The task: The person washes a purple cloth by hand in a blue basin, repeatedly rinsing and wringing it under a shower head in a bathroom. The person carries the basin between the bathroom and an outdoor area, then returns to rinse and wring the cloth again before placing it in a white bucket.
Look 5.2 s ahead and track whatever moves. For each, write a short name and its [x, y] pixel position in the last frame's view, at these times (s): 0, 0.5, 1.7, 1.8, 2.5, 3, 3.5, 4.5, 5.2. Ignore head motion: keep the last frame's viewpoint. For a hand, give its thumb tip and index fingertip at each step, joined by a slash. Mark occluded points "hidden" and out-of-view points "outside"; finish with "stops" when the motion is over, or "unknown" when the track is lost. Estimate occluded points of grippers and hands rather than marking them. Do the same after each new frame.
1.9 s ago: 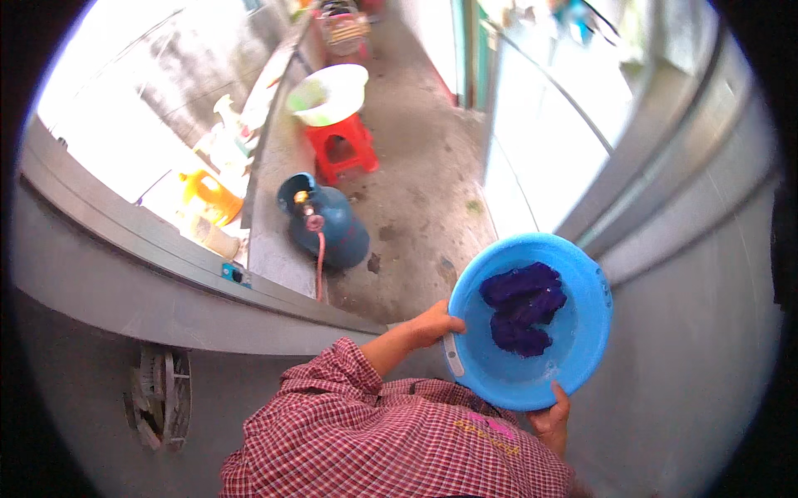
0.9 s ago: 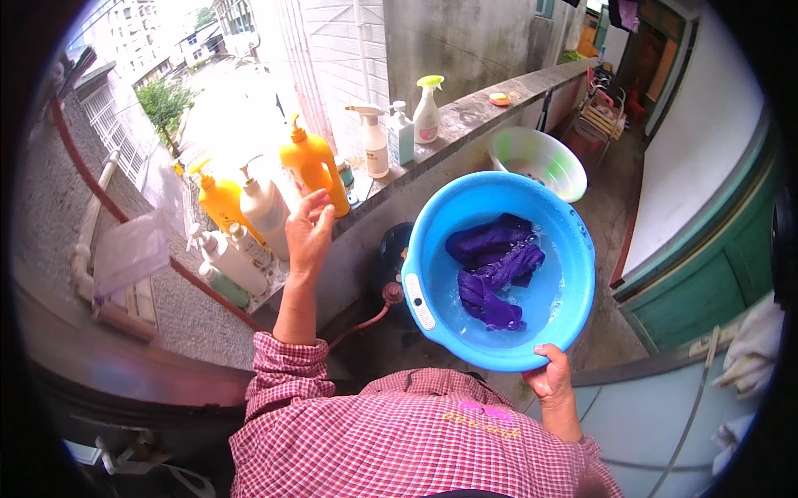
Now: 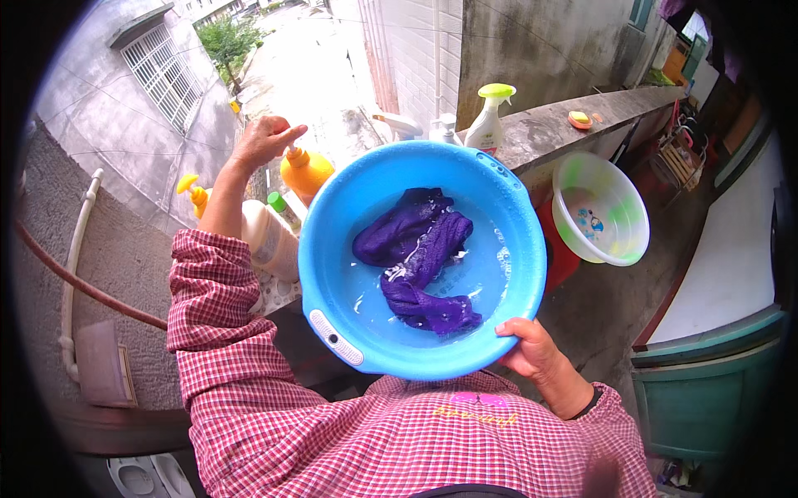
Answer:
blue plastic basin: [423, 260] [400, 254] [393, 259] [394, 261] [495, 291] [601, 301] [671, 302] [723, 225] [724, 193]
purple cloth: [418, 259] [394, 253] [387, 259] [388, 261] [488, 294] [589, 304] [657, 306] [725, 226] [722, 198]
left hand: [302, 128]/[291, 138] [301, 134]/[298, 138] [308, 137]/[296, 144] [309, 134]/[296, 142] [437, 224]/[414, 175] [581, 293]/[583, 266] [673, 280]/[673, 269] [725, 224]/[731, 225] [724, 197]/[723, 195]
right hand: [499, 329]/[483, 301] [478, 325]/[465, 294] [472, 333]/[462, 304] [474, 334]/[464, 305] [558, 368]/[547, 343] [614, 373]/[610, 355] [664, 358]/[663, 345] [726, 252]/[725, 248] [730, 209]/[728, 209]

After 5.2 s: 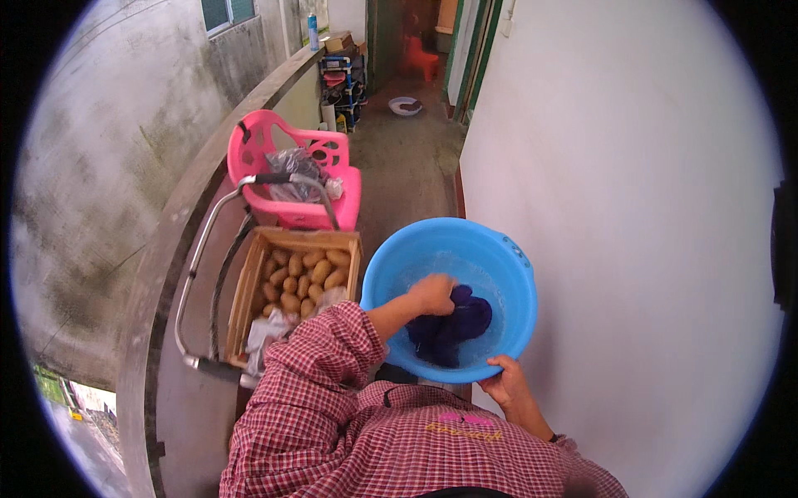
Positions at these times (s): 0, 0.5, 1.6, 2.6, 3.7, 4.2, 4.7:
blue plastic basin: [449, 300] [446, 156] [418, 82] [450, 79] [532, 113] [553, 135] [561, 148]
purple cloth: [449, 324] [444, 166] [420, 86] [452, 71] [532, 107] [553, 131] [562, 146]
left hand: [455, 316]/[451, 295] [433, 170]/[451, 162] [422, 90]/[426, 86] [452, 76]/[453, 77] [541, 110]/[542, 110] [553, 125]/[553, 125] [552, 135]/[551, 136]
right hand: [489, 359]/[485, 342] [477, 183]/[473, 180] [432, 89]/[432, 91] [448, 83]/[449, 88] [524, 115]/[525, 119] [553, 146]/[554, 149] [568, 159]/[568, 162]

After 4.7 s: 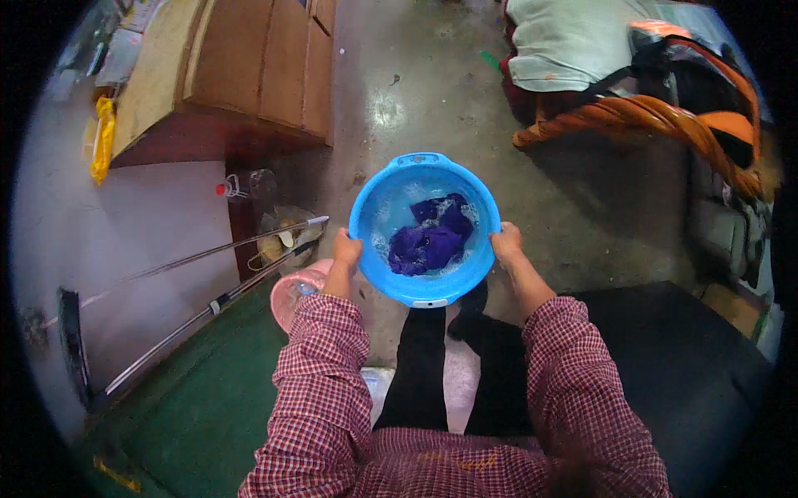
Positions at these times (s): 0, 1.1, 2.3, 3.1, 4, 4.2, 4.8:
blue plastic basin: [424, 230] [405, 200] [405, 200] hidden hidden hidden hidden
purple cloth: [430, 238] [386, 188] hidden hidden hidden hidden hidden
left hand: [358, 242]/[355, 235] [373, 202]/[378, 195] [298, 87]/[300, 104] outside outside outside unknown
right hand: [490, 236]/[492, 230] [454, 189]/[452, 181] outside outside outside outside outside

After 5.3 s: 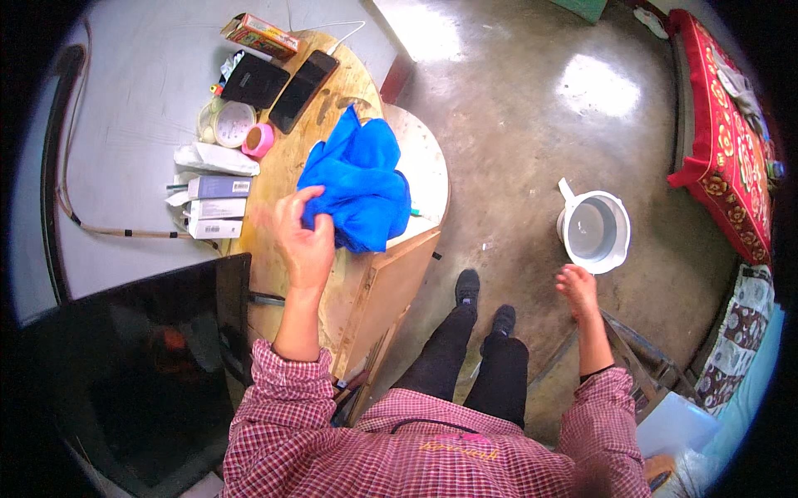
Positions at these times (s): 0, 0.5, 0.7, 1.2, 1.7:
bright blue cloth: [357, 181] [549, 242] [599, 258] [593, 232] [593, 232]
left hand: [329, 209]/[315, 180] [509, 272]/[505, 267] [562, 267]/[564, 261] [531, 305]/[531, 289] [400, 374]/[398, 368]
right hand: [567, 268]/[565, 265] [554, 247]/[552, 225] [617, 256]/[611, 247] [617, 269]/[611, 269] [539, 319]/[535, 318]

